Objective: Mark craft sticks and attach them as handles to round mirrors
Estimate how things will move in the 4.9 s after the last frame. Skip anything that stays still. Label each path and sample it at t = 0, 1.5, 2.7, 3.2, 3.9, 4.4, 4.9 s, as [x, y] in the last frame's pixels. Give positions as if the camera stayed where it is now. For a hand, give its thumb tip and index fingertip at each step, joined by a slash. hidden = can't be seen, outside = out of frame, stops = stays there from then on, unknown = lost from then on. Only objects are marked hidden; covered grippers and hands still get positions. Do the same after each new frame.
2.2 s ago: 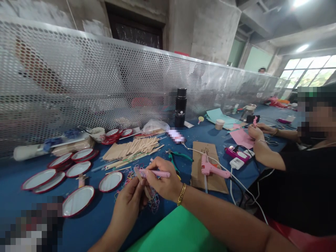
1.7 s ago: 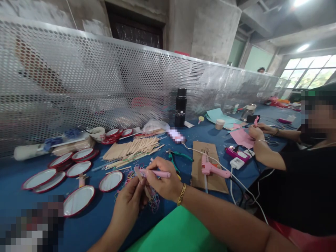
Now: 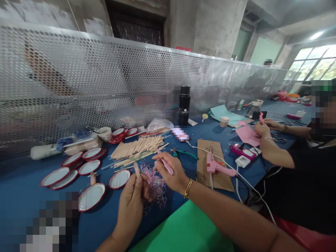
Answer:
pink marker pen: [165, 163] [167, 166] [167, 171] stops
wooden craft stick: [139, 177] [153, 188] stops
left hand: [144, 175]/[148, 182] [157, 181]/[157, 194] stops
right hand: [156, 163]/[151, 161] [158, 164]/[156, 168] [159, 169]/[161, 175] stops

